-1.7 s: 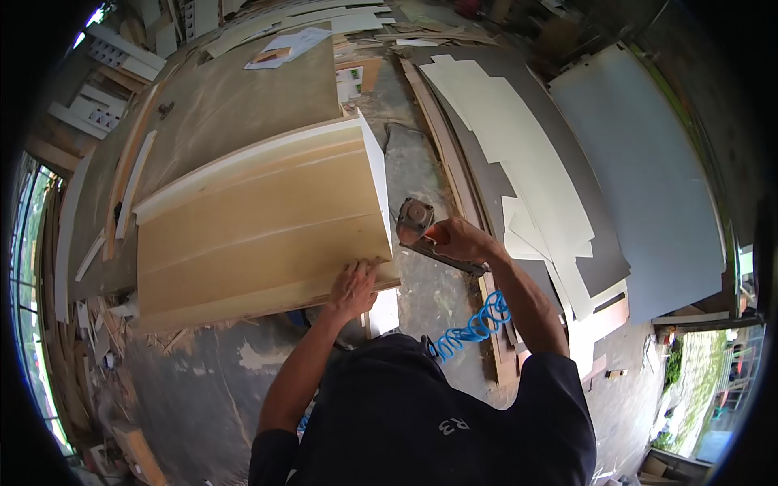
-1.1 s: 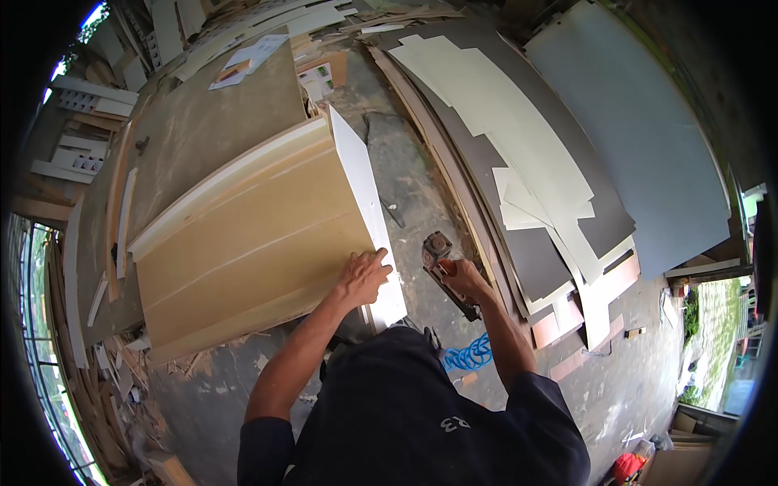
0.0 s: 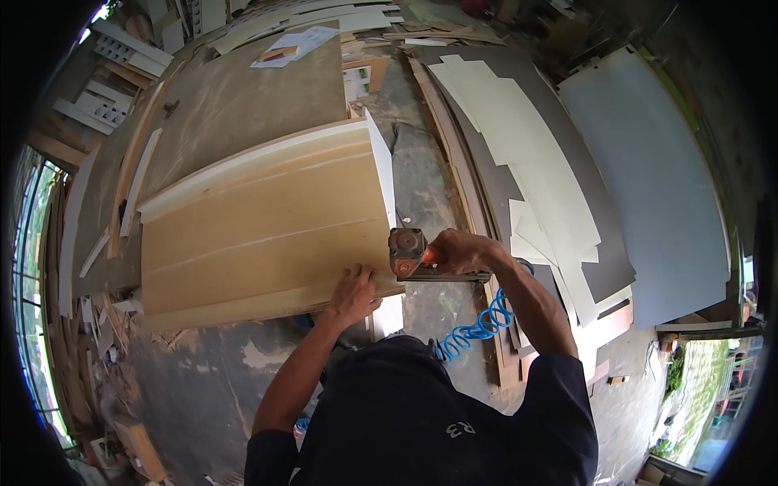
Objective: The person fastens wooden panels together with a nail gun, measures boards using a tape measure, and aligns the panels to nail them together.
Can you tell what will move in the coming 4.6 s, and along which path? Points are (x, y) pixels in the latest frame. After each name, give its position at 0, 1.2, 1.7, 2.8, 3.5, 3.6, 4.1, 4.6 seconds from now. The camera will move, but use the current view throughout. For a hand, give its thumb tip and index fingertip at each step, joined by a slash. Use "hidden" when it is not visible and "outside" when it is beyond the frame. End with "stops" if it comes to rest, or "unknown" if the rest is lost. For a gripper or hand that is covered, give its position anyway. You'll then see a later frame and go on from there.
orange pneumatic nail gun: (428, 258) (420, 247) (416, 246) (355, 265) (349, 256) (350, 255) (304, 276) (299, 268)
left hand: (379, 299)/(374, 272) (378, 299)/(371, 276) (361, 308)/(354, 277) (292, 317)/(278, 288) stops
right hand: (441, 271)/(436, 263) (433, 260)/(426, 254) (429, 260)/(427, 252) (375, 272)/(371, 266) (359, 264)/(341, 254) (365, 265)/(348, 255) (320, 281)/(319, 274) (313, 276)/(314, 266)

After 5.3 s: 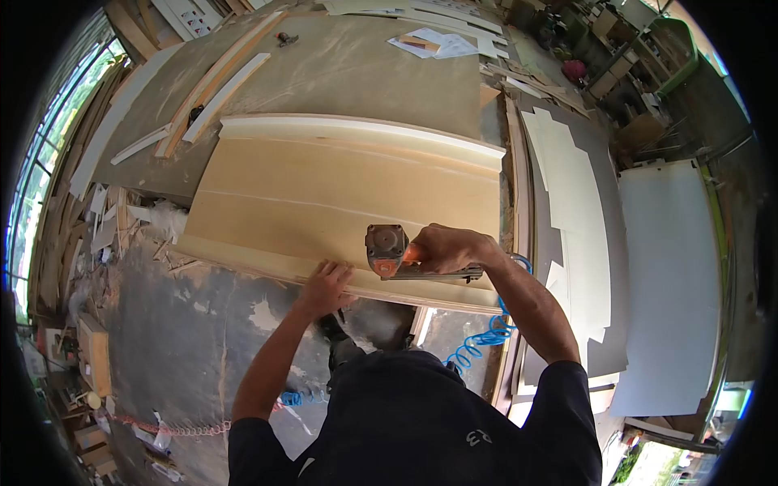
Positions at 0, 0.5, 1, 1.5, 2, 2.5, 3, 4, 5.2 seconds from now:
orange pneumatic nail gun: (411, 254) (447, 260) (395, 285) (326, 242) (343, 250) (352, 255) (360, 247) (288, 243) (287, 222)
left hand: (357, 300)/(352, 269) (294, 288)/(290, 254) (274, 281)/(270, 249) (277, 283)/(272, 256) (275, 281)/(272, 262) (274, 282)/(271, 261) (274, 283)/(271, 262) (273, 280)/(268, 260) (265, 280)/(259, 254)
right hand: (425, 269)/(416, 261) (444, 275)/(449, 272) (386, 298)/(399, 301) (337, 254)/(338, 249) (356, 263)/(358, 258) (365, 269)/(366, 262) (370, 262)/(370, 255) (299, 254)/(305, 248) (282, 236)/(296, 233)

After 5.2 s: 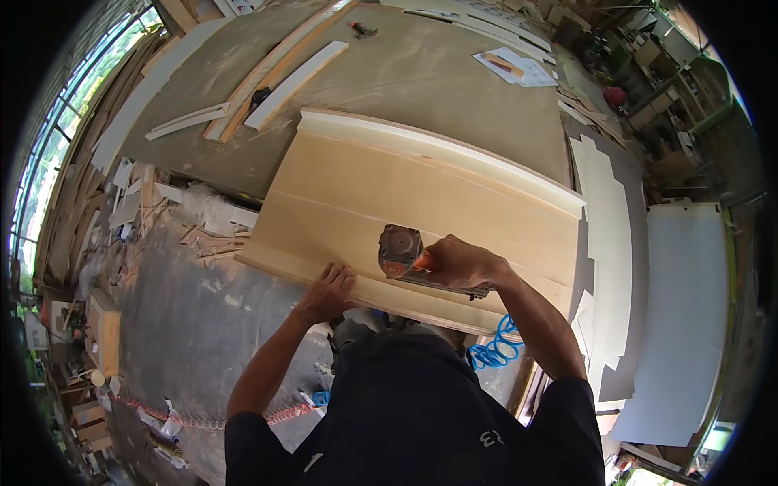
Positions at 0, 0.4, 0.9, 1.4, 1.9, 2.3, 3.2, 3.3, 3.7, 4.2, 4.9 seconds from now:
orange pneumatic nail gun: (422, 261) (358, 257) (350, 261) (355, 252) (329, 244) (303, 246) (305, 237) (302, 237) (265, 235) (263, 234) (274, 229)
left hand: (357, 305)/(352, 277) (307, 290)/(305, 257) (308, 291)/(306, 259) (308, 292)/(306, 260) (285, 282)/(279, 249) (261, 273)/(258, 247) (262, 272)/(259, 253) (263, 272)/(259, 253) (260, 269)/(254, 247) (265, 273)/(257, 245) (264, 272)/(246, 234)
right hand: (420, 279)/(427, 273) (371, 272)/(371, 267) (363, 276)/(360, 269) (367, 267)/(362, 260) (330, 258)/(336, 253) (311, 256)/(312, 252) (316, 247)/(315, 242) (305, 250)/(312, 244) (270, 247)/(277, 240) (266, 249)/(277, 240) (274, 240)/(284, 235)

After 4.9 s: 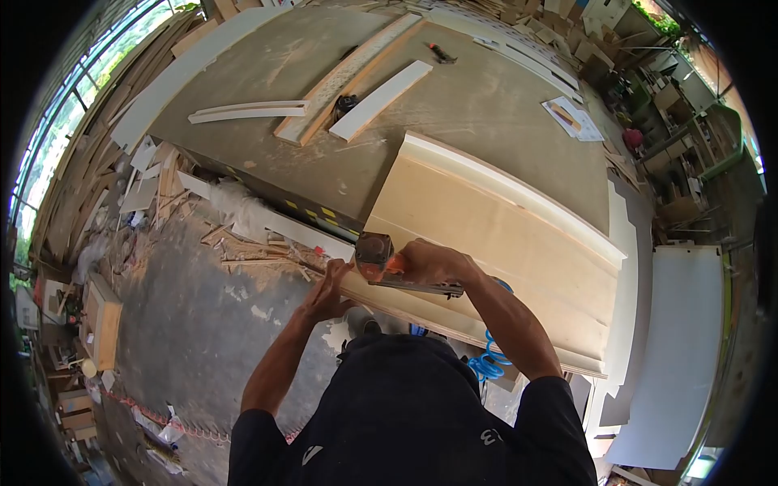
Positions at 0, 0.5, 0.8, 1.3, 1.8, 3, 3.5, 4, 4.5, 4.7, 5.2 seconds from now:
orange pneumatic nail gun: (396, 265) (367, 263) (366, 261) (372, 257) (423, 289) (528, 433) (529, 417) (519, 430) (564, 410) (592, 360) (567, 254)
large wooden panel with raised edges: (492, 250) (492, 250) (492, 250) (492, 250) (492, 250) (519, 277) (534, 275) (546, 310) (416, 363) (379, 376) (325, 418)
left hand: (358, 304)/(351, 263) (359, 304)/(330, 256) (358, 305)/(323, 253) (358, 302)/(328, 251) (367, 309)/(357, 261) (542, 215)/(525, 190) (548, 207)/(545, 191) (516, 312)/(535, 275) (350, 429)/(346, 403) (312, 446)/(306, 429) (307, 470)/(286, 453)
right hand: (399, 278)/(404, 272) (377, 275)/(382, 269) (379, 275)/(383, 270) (381, 272)/(383, 266) (433, 306)/(435, 288) (527, 425)/(522, 429) (527, 413)/(525, 417) (518, 427)/(515, 431) (557, 411)/(554, 411) (579, 365)/(583, 365) (562, 254)/(569, 247)

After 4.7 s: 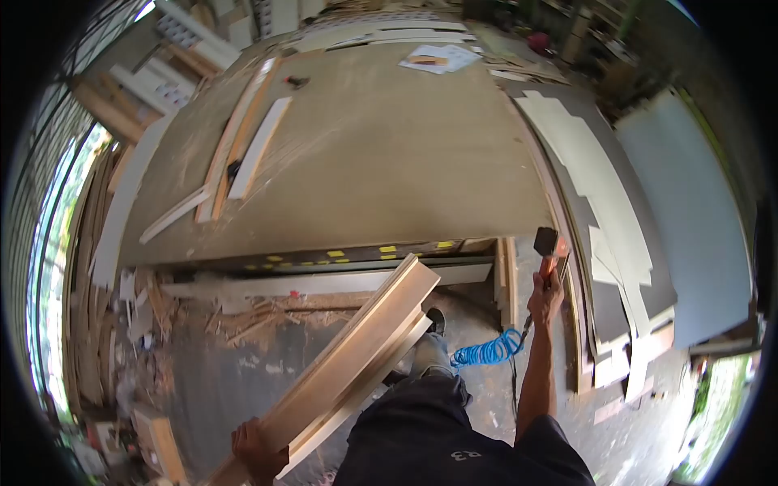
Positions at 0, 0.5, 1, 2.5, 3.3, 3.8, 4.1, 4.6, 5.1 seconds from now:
orange pneumatic nail gun: (550, 262) (461, 179) (445, 171) hidden hidden hidden hidden hidden hidden
large wooden panel with raised edges: (340, 371) (320, 427) (337, 423) (273, 438) (273, 463) outside outside outside (287, 485)
left hand: (278, 440)/(261, 423) (304, 472)/(278, 459) (334, 468)/(305, 464) (256, 447)/(248, 441) (257, 476)/(251, 472) outside outside outside outside
right hand: (537, 275)/(543, 272) (460, 180)/(466, 169) (450, 193)/(455, 178) (280, 439)/(263, 422) (259, 458)/(246, 450) outside outside (266, 484)/(249, 478) (260, 469)/(252, 466)

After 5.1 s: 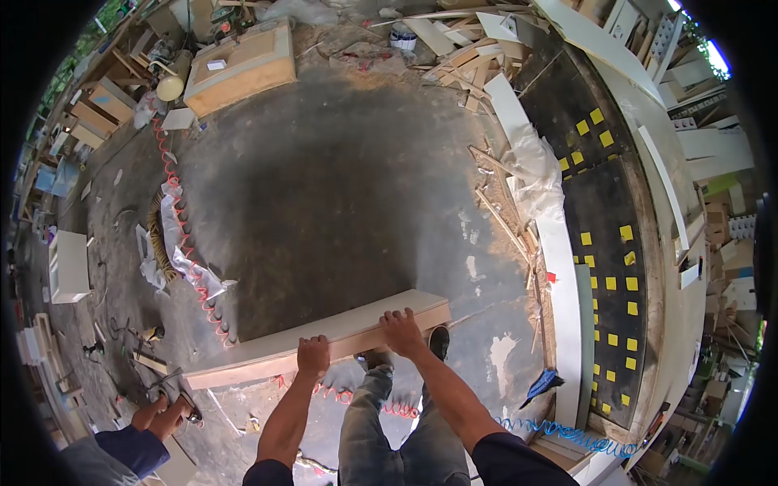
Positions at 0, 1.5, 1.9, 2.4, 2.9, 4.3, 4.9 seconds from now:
large wooden panel with raised edges: (326, 344) (366, 315) (366, 315) (366, 315) (366, 315) hidden hidden
left hand: (324, 348)/(319, 343) (365, 396)/(347, 356) (443, 407)/(422, 397) (541, 412)/(516, 401) (599, 365)/(584, 367) (671, 252)/(679, 250) (678, 258)/(687, 248)
right hand: (388, 337)/(385, 321) (453, 409)/(468, 387) (499, 434)/(501, 435) (536, 437)/(526, 438) (583, 413)/(572, 418) (604, 405)/(591, 405) (583, 442)/(572, 443)

